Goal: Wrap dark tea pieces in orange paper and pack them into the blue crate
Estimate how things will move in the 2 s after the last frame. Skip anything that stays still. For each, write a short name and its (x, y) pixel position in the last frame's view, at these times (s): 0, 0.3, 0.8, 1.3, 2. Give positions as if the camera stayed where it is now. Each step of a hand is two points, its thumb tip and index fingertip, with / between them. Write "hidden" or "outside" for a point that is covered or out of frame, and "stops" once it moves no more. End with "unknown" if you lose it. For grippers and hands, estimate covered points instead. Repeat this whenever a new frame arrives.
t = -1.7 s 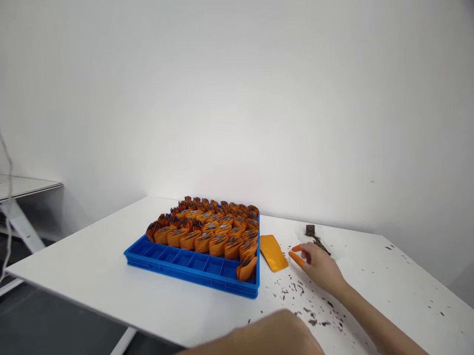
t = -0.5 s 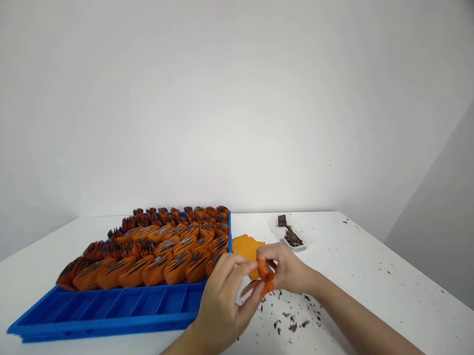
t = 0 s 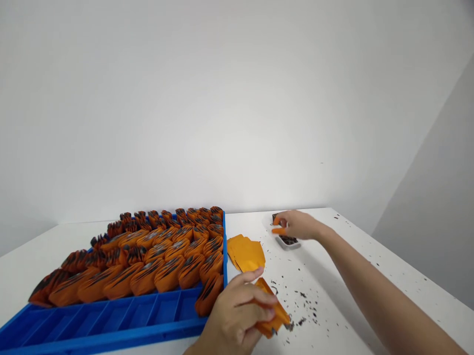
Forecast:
orange paper pouch: (271, 309) (269, 315) (257, 314) (256, 307) (253, 299)
left hand: (270, 315)/(276, 316) (269, 320)/(270, 329) (272, 314)/(264, 309) (272, 307)/(260, 298) (269, 305)/(257, 282)
right hand: (276, 236)/(278, 229) (290, 227)/(291, 223) (293, 235)/(284, 228) (288, 227)/(286, 228) (267, 267)/(270, 265)

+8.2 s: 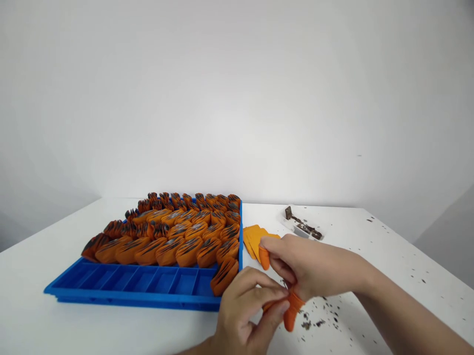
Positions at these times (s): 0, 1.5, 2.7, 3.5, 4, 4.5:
orange paper pouch: (285, 300) (282, 323) (255, 276) (251, 275) stops
dark tea piece: hidden hidden (258, 261) (247, 269) (250, 268) (251, 269)
left hand: (283, 303)/(293, 297) (299, 328)/(301, 333) (276, 278)/(265, 273) (271, 275)/(268, 266) (266, 272)/(268, 261) (263, 276)/(269, 262)
right hand: (283, 328)/(284, 272) (307, 236)/(302, 229) (268, 265)/(277, 255) (260, 263)/(272, 266) (263, 266)/(281, 268) (262, 268)/(274, 270)

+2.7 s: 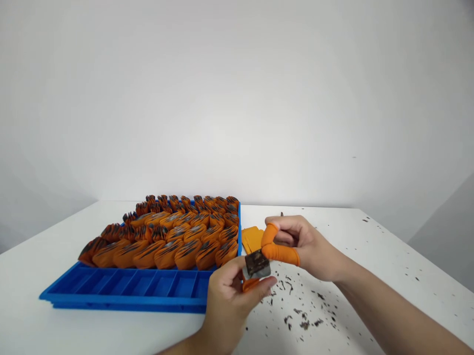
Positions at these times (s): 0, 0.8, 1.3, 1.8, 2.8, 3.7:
orange paper pouch: (254, 277) (248, 278) (246, 278) (246, 280) (259, 290) (201, 271)
dark tea piece: (256, 261) (246, 270) (249, 269) (250, 270) hidden hidden
left hand: (275, 278)/(264, 274) (269, 275)/(267, 267) (264, 273)/(267, 262) (262, 277)/(268, 263) (276, 290)/(276, 293) outside/(305, 347)
right hand: (266, 265)/(275, 256) (259, 264)/(271, 266) (261, 266)/(279, 269) (261, 268)/(272, 271) (274, 280)/(285, 285) (218, 258)/(220, 268)

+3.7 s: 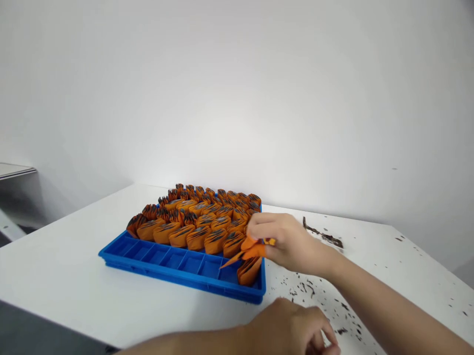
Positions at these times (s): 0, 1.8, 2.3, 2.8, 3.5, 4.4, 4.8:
orange paper pouch: (241, 253) (229, 259) stops
orange paper pouch: hidden (293, 251) (290, 243) (311, 264) (325, 293) (322, 320) (316, 316)
clear plastic tea tray: (323, 238) (323, 238) (323, 238) (323, 238) (323, 238) (323, 238) (334, 245)
right hand: (254, 246)/(257, 254) (286, 254)/(285, 235) (295, 231)/(290, 233) (316, 264)/(318, 253) (326, 250)/(320, 233) (313, 222)/(306, 218) (312, 226)/(312, 220)

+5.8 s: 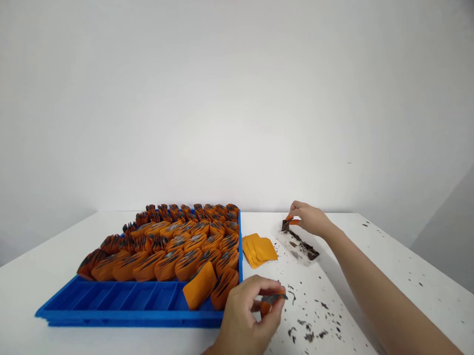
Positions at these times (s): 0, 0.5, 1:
dark tea piece: (286, 226) (279, 238) (274, 282)
left hand: (277, 302)/(284, 291) (276, 298)/(271, 273) (279, 303)/(266, 267)
right hand: (294, 221)/(289, 222) (282, 243)/(283, 240) (278, 302)/(268, 275)

